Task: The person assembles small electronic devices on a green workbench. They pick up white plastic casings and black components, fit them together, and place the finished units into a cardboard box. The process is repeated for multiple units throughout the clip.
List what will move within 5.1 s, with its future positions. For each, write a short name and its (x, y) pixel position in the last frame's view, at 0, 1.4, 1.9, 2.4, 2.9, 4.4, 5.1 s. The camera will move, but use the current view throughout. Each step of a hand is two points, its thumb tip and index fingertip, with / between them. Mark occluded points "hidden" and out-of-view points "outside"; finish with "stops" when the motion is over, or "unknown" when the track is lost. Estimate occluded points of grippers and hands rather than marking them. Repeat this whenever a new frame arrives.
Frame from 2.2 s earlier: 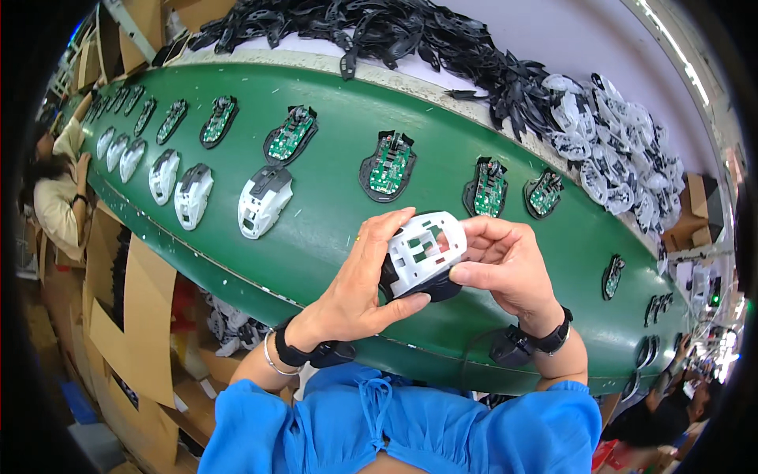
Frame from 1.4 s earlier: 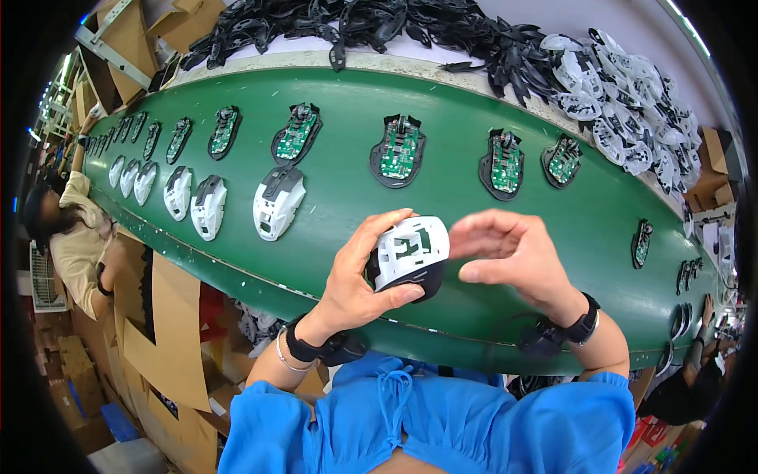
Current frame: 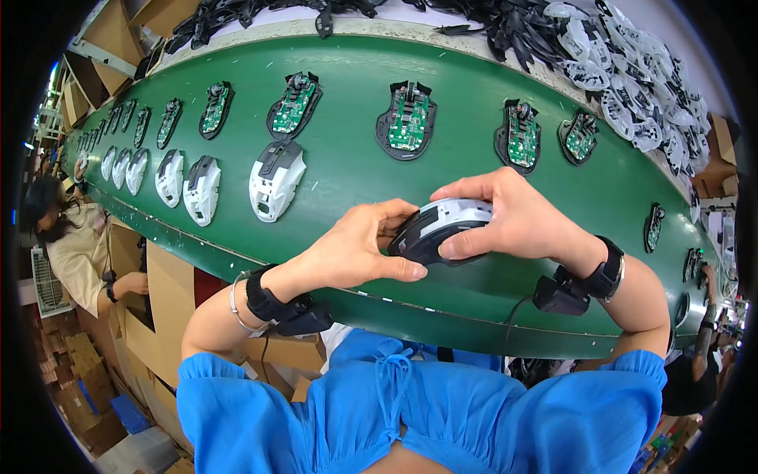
white and black mouse shell: (442, 231) hidden hidden (653, 339) stops
white and black mouse shell: (276, 180) (311, 192) (344, 137) (344, 134) (345, 129) (344, 141) (332, 208)
black plastic side panel: hidden (436, 21) (442, 67) (399, 125) (394, 122) (401, 150) (356, 267)
left hand: (425, 276)/(427, 221) (296, 217)/(268, 171) (334, 154)/(325, 120) (312, 125)/(337, 106) (388, 209)/(303, 94) (377, 224)/(288, 99) (347, 302)/(286, 152)
right hand: (451, 253)/(440, 209) (454, 31)/(455, 31) (454, 72)/(444, 59) (411, 151)/(418, 110) (403, 151)/(407, 104) (353, 191)/(366, 118) (350, 285)/(333, 110)

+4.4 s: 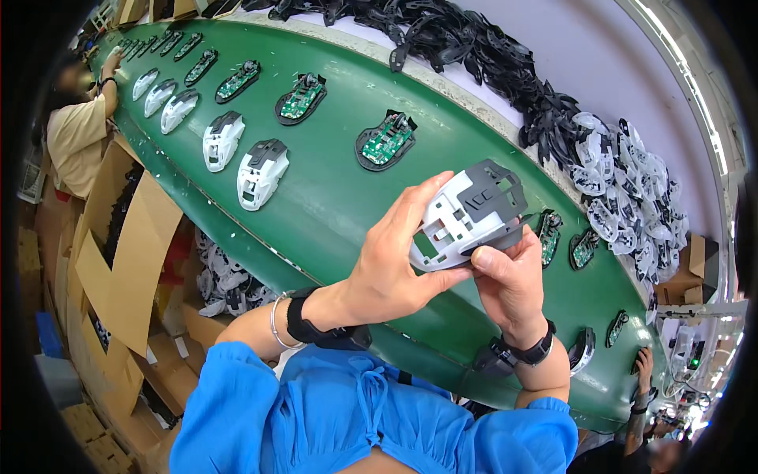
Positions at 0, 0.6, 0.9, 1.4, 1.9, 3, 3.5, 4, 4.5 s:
white and black mouse shell: (467, 216) (456, 258) (451, 270) (424, 169) (397, 189) (427, 252) (380, 182) (408, 226) (386, 178)
black plastic side panel: (502, 239) (465, 297) hidden hidden hidden hidden hidden hidden hidden
black plastic side panel: hidden hidden hidden hidden (471, 65) (471, 157) (504, 172) (462, 166) (512, 123)
left hand: (463, 271)/(445, 170) (431, 316)/(449, 216) (429, 322)/(448, 227) (379, 146)/(432, 162) (396, 184)/(421, 183) (429, 296)/(445, 202) (365, 175)/(399, 167) (394, 279)/(416, 178) (359, 157)/(406, 149)
right hand: (474, 254)/(477, 202) (460, 307)/(477, 200) (467, 335)/(480, 192) (424, 222)/(427, 140) (475, 81)/(480, 75) (480, 166)/(471, 155) (507, 183)/(493, 156) (507, 148)/(509, 105) (520, 134)/(508, 119)

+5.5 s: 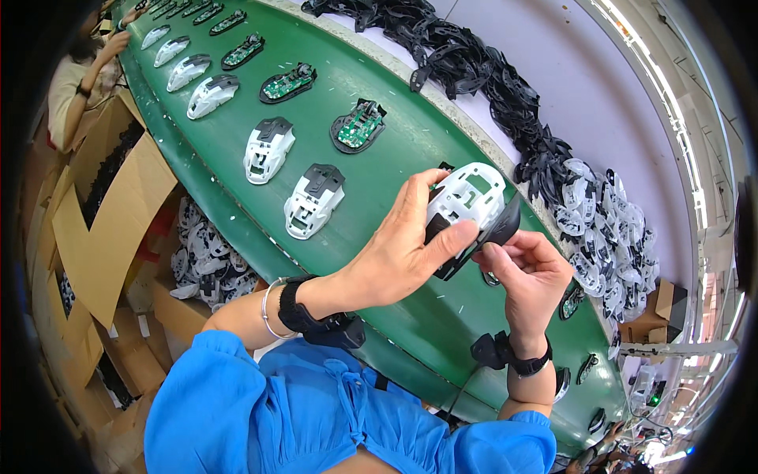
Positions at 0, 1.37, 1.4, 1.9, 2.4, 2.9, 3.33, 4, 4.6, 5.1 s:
white and black mouse shell: (463, 213) (442, 190) (441, 188) (441, 188) (431, 214) (436, 230) (432, 244) (495, 315) (532, 359) (552, 384)
black plastic side panel: (499, 228) (462, 201) (461, 199) (450, 214) (429, 251) (428, 260) (425, 259) (485, 320) hidden hidden
left hand: (477, 233)/(441, 175) (462, 232)/(439, 169) (462, 238)/(439, 168) (435, 238)/(436, 165) (423, 267)/(437, 175) (409, 284)/(429, 192) (405, 281)/(423, 228) (405, 289)/(441, 229) (317, 220)/(327, 194) (263, 220)/(266, 192)
right hand: (490, 251)/(498, 234) (458, 220)/(477, 218) (456, 220)/(476, 218) (456, 224)/(475, 152) (433, 256)/(459, 176) (460, 245)/(460, 197) (440, 269)/(436, 230) (495, 328)/(504, 308) (562, 323)/(583, 303) (529, 165)/(529, 168)

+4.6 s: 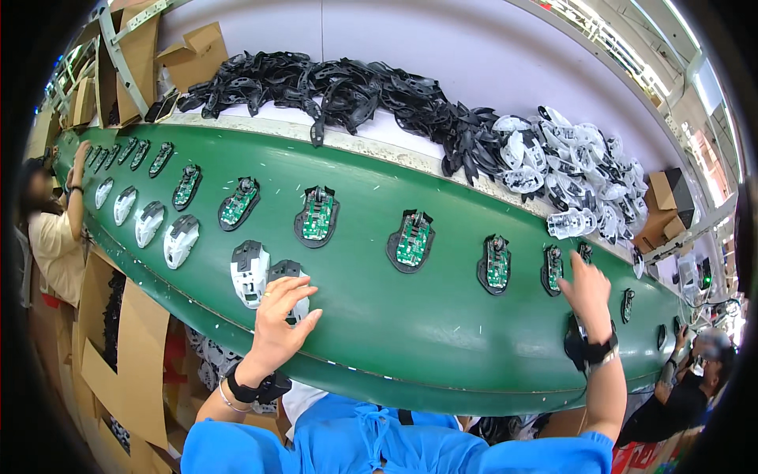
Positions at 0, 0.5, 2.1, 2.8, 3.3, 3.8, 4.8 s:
white and black mouse shell: (548, 334) (578, 343) stops
white and black mouse shell: (288, 288) (288, 288) (364, 288) (361, 288) (350, 280) (354, 296) (339, 307)
black plastic side panel: hidden hidden (399, 298) (383, 286) (371, 282) (373, 317) (337, 347)
left hand: (314, 314)/(311, 291) (274, 333)/(265, 311) (347, 280)/(351, 256) (342, 284)/(346, 260) (346, 312)/(324, 248) (358, 347)/(329, 254) (329, 361)/(304, 287)
right hand: (564, 285)/(576, 257) (472, 158)/(474, 159) (410, 307)/(406, 294) (384, 309)/(397, 286) (371, 302)/(369, 256) (358, 333)/(364, 256) (327, 359)/(326, 250)

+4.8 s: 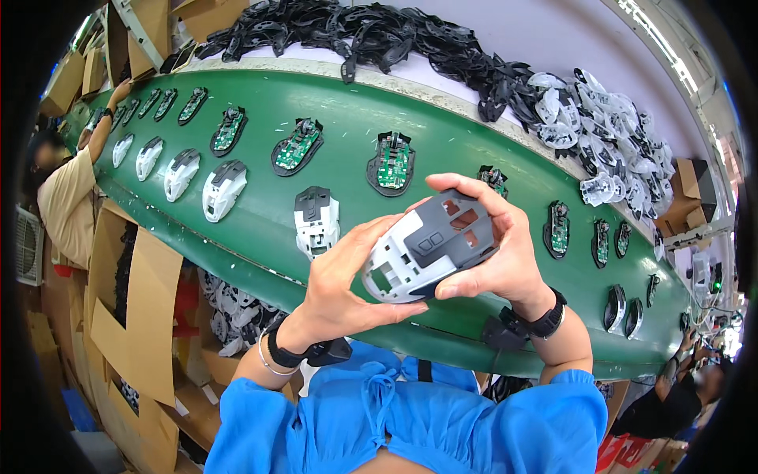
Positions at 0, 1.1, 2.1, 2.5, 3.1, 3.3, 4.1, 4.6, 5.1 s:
white and black mouse shell: (429, 246) (412, 249) (349, 158) (338, 159) (353, 156) (359, 166) (351, 165) (345, 160) (355, 163)
black plastic side panel: hidden hidden hidden (368, 68) (398, 122) (386, 148) (365, 154) (361, 153) (367, 176)
left hand: (418, 305)/(402, 221) (406, 302)/(401, 223) (340, 142)/(354, 135) (325, 138)/(349, 129) (336, 140)/(355, 129) (342, 148)/(364, 134) (330, 146)/(361, 135) (348, 167)/(348, 129) (357, 192)/(358, 131)
right hand: (437, 297)/(434, 181) (422, 282)/(408, 206) (351, 70)/(363, 62) (367, 59)/(372, 59) (404, 126)/(407, 127) (394, 157)/(398, 153) (370, 162)/(381, 162) (363, 179)/(375, 176) (360, 171)/(366, 110)

